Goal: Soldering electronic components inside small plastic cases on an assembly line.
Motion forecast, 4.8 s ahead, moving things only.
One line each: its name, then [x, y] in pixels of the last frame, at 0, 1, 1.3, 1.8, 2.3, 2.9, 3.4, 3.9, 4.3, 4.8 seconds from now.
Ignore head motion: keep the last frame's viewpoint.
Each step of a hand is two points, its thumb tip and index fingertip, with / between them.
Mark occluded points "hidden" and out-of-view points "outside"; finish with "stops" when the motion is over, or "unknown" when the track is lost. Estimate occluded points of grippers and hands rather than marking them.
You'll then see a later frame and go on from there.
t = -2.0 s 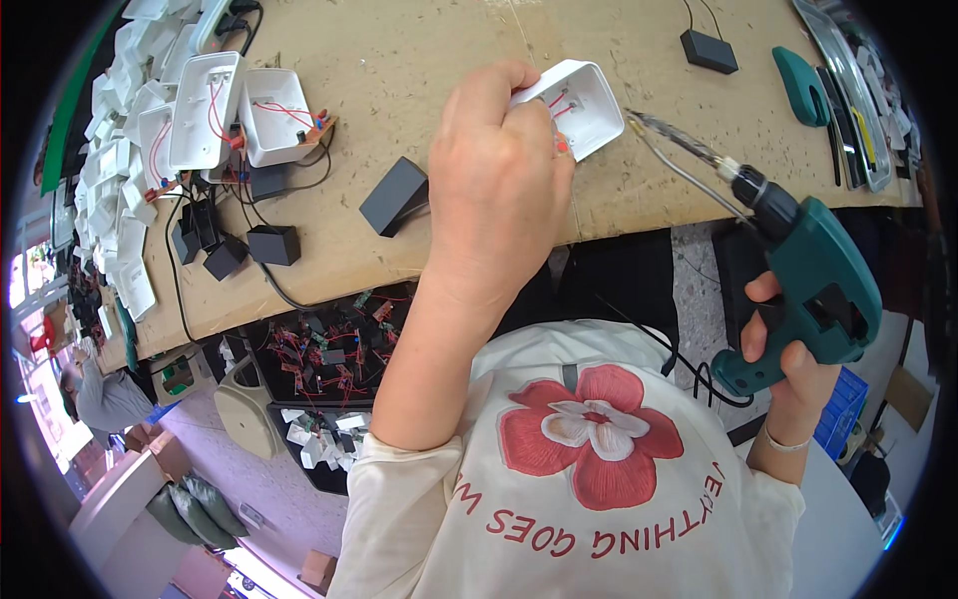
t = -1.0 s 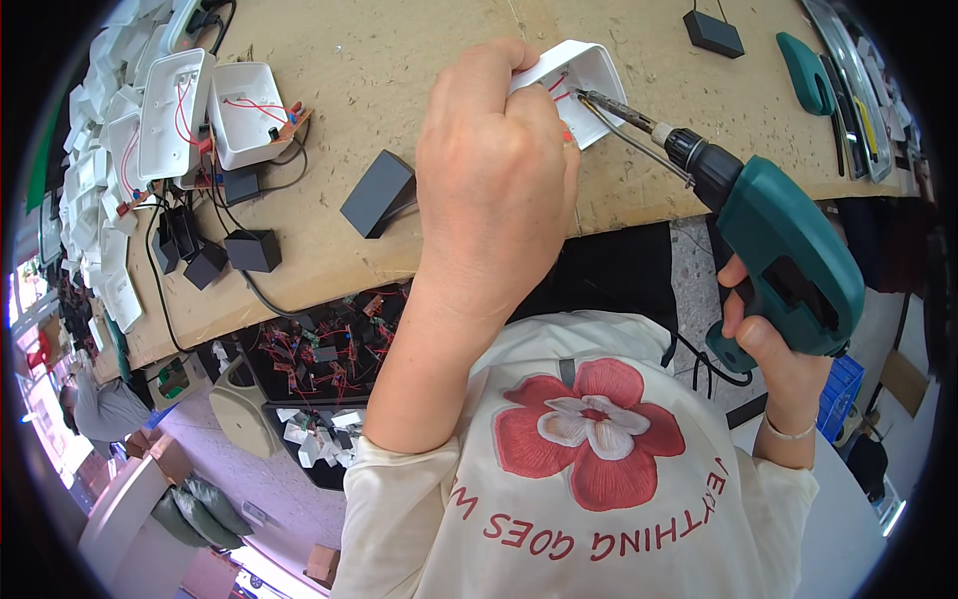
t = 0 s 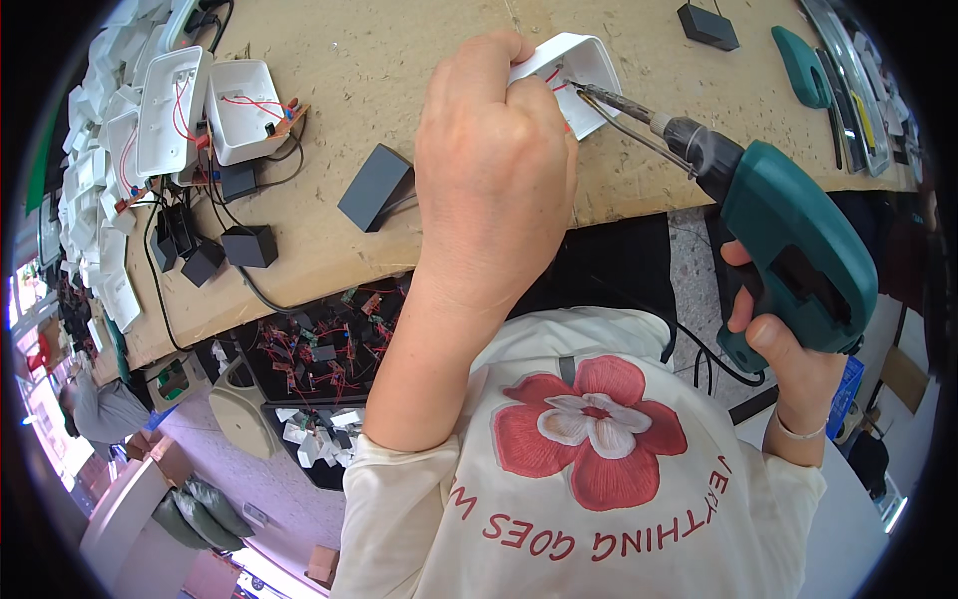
green soldering gun: [787, 232] [838, 257] [837, 254] [838, 253] [839, 249] [834, 251] [832, 247] [828, 247] [802, 247] [798, 235]
white plastic case: [569, 85] [555, 75] [544, 68] [537, 59] [530, 58] [531, 58] [532, 60] [554, 71] [575, 83] [577, 85]
black block wired to a small circuit board: [376, 187] [364, 187] [352, 191] [339, 194] [328, 200] [326, 200] [325, 201] [353, 192] [384, 183] [385, 182]
left hand: [534, 116]/[532, 100] [510, 100]/[499, 78] [508, 93]/[494, 75] [496, 80]/[482, 67] [484, 74]/[485, 62] [482, 75]/[485, 64] [480, 77]/[478, 60] unknown
right hand: [755, 328]/[769, 210] [808, 349]/[807, 232] [815, 346]/[806, 229] [820, 345]/[807, 231] [822, 342]/[808, 230] [824, 344]/[798, 236] [823, 339]/[798, 236] [815, 339]/[792, 235] [774, 333]/[776, 230] [768, 324]/[776, 217]

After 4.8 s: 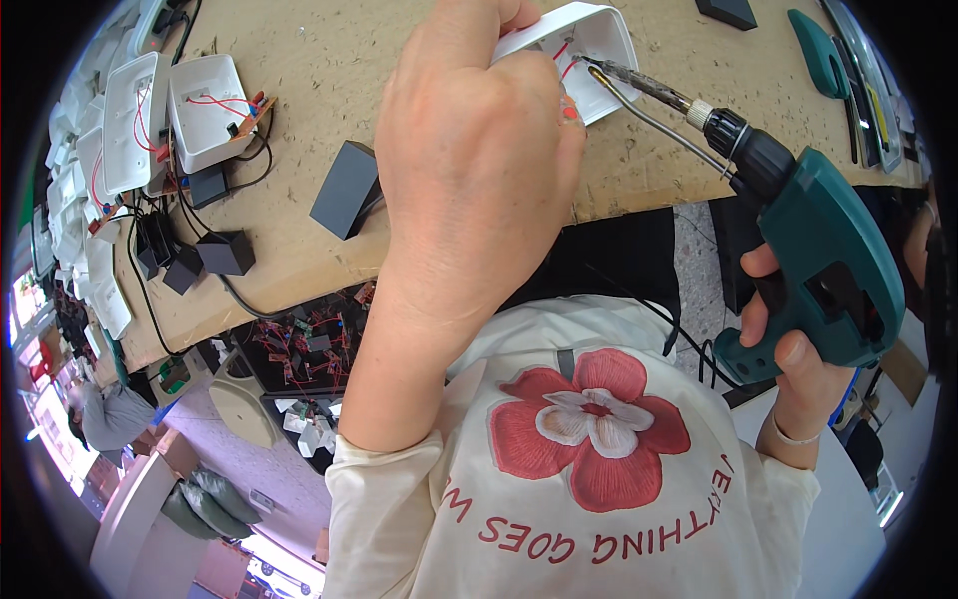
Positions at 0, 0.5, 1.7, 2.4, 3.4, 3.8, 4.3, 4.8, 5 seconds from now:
green soldering gun: [820, 243] hidden [833, 243] [861, 268] [864, 269] [861, 268] [855, 259] [857, 246] [858, 239]
white plastic case: [576, 61] [578, 61] [568, 60] [570, 49] [539, 49] [548, 41] [541, 35] [533, 33] [517, 35]
left hand: [571, 61]/[555, 46] [577, 58]/[561, 40] [586, 52]/[575, 32] [582, 45]/[576, 24] [487, 27]/outside [569, 12]/outside [511, 24]/outside outside outside

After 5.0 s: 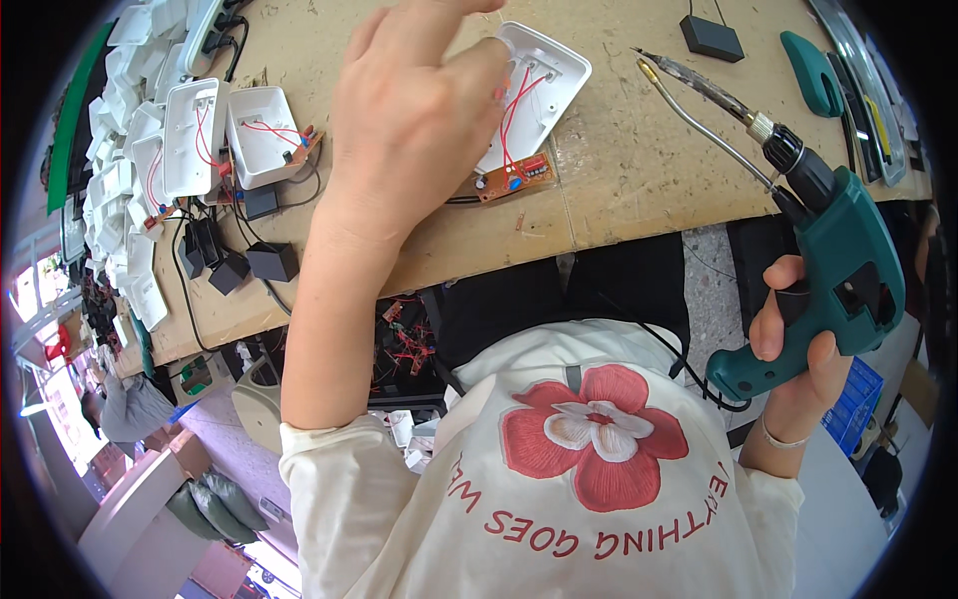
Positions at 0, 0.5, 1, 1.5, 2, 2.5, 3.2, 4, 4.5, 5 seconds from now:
green soldering gun: [841, 252] [788, 138] [718, 99] [715, 111] [733, 96] [807, 157] [805, 171] [786, 150] [835, 182] [832, 168]
white plastic case: [527, 94] [548, 89] [534, 99] [515, 99] [515, 99] [244, 119] [151, 152] stops
black block wired to a small circuit board: [400, 209] [400, 209] [400, 209] [400, 209] [400, 209] [266, 264] hidden hidden hidden hidden
white plastic case: hidden hidden hidden hidden hidden hidden hidden outside [599, 85] [616, 83]
left hand: [537, 39]/[533, 24] [532, 46]/[539, 28] [502, 91]/[518, 61] [396, 241]/[384, 216] [539, 324]/[524, 259] [337, 164]/[220, 138] [206, 160]/[124, 149] outside [534, 136]/[559, 73] outside
right hand: [829, 344]/[805, 232] [844, 216]/[742, 106] [762, 100]/[651, 52] [756, 112]/[650, 68] [777, 134]/[682, 71] [824, 212]/[769, 130] [817, 215]/[771, 143] [801, 214]/[732, 125] [843, 245]/[795, 144] [842, 218]/[798, 135]

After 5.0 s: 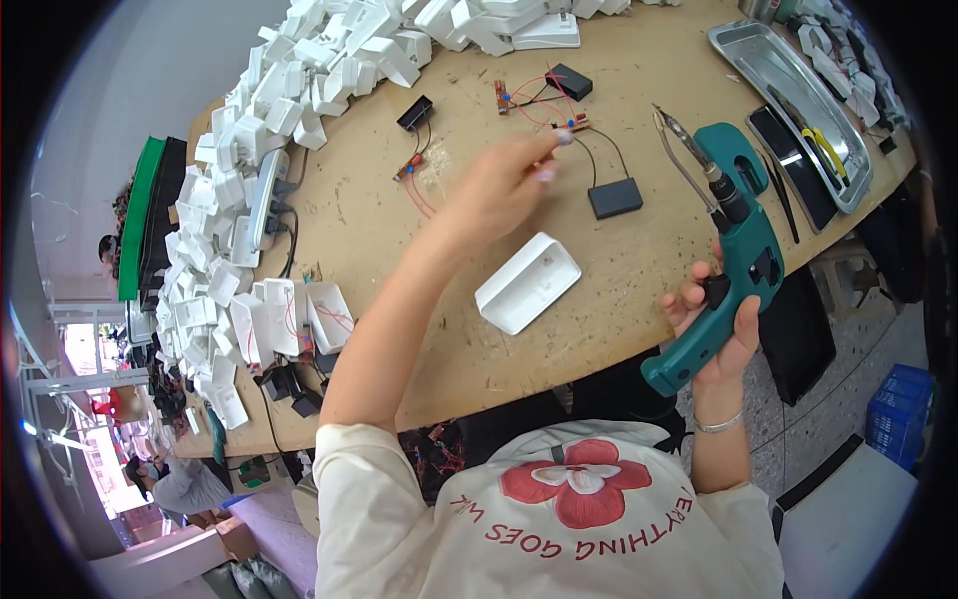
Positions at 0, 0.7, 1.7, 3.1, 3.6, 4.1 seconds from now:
green soldering gun: [745, 258] [749, 255] [681, 248] [620, 297] [623, 296] [628, 292]
black block wired to a small circuit board: [615, 198] [405, 306] [375, 386] [420, 404] stops
left hand: [562, 182]/[560, 154] [401, 310]/[414, 293] [488, 340]/[465, 313] [531, 349]/[528, 339] [537, 352]/[528, 336] [546, 362]/[538, 350]
right hand: [758, 303]/[712, 239] [759, 304]/[712, 235] [695, 297]/[649, 231] [629, 331]/[587, 278] [632, 331]/[585, 282] [656, 334]/[593, 282]

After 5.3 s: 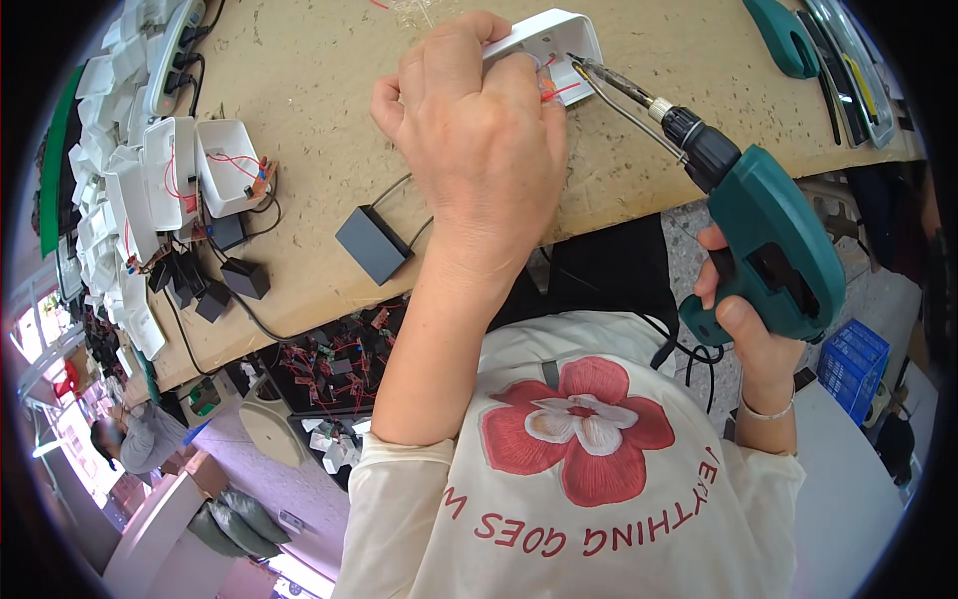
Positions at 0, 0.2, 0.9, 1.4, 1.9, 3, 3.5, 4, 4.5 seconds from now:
green soldering gun: [771, 237] [764, 225] [763, 215] [770, 213] [786, 207] [789, 205] [794, 210] [810, 222] [848, 246]
left hand: [533, 93]/[527, 69] [535, 93]/[528, 68] [562, 55]/[550, 52] [526, 68]/[519, 62] [556, 54]/[540, 51] [542, 83]/[525, 71] [548, 84]/[528, 71] [546, 83]/[525, 70] [545, 71]/[529, 57]
right hand: [724, 300]/[733, 205] [721, 289]/[727, 200] [718, 282]/[725, 203] [721, 287]/[735, 207] [731, 294]/[754, 188] [734, 291]/[761, 188] [737, 300]/[768, 193] [747, 313]/[785, 204] [790, 344]/[814, 214]

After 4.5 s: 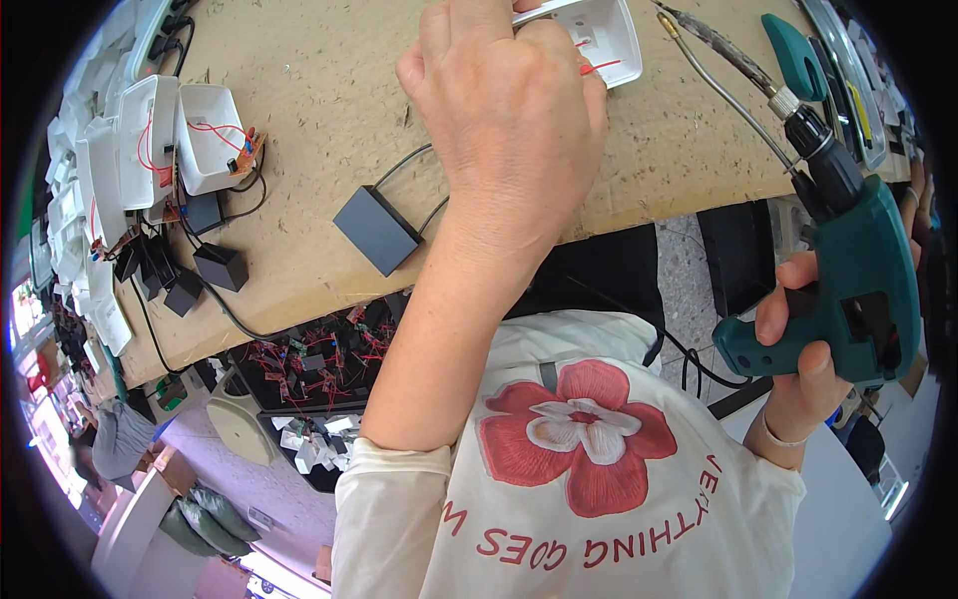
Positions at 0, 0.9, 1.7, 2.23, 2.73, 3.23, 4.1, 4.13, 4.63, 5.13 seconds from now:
green soldering gun: [856, 267] [846, 261] [804, 225] [805, 213] [810, 216] [813, 215] [849, 245] [855, 248] [858, 255] [846, 245]
white plastic case: [590, 39] [586, 43] [583, 39] [585, 40] [586, 40] [586, 40] [582, 39] [583, 39] [580, 37] [564, 28]
left hand: [577, 63]/[563, 46] [566, 68]/[552, 50] [584, 59]/[569, 48] [574, 73]/[559, 55] [574, 67]/[558, 51] [570, 71]/[555, 58] [566, 68]/[554, 55] [566, 68]/[554, 55] [558, 60]/[540, 59] [550, 44]/[529, 37]
right hand: [805, 355]/[823, 233] [813, 346]/[807, 235] [761, 298]/[768, 205] [752, 299]/[765, 226] [758, 309]/[775, 215] [761, 310]/[777, 236] [799, 330]/[816, 211] [804, 334]/[823, 209] [822, 339]/[820, 217] [817, 333]/[805, 210]

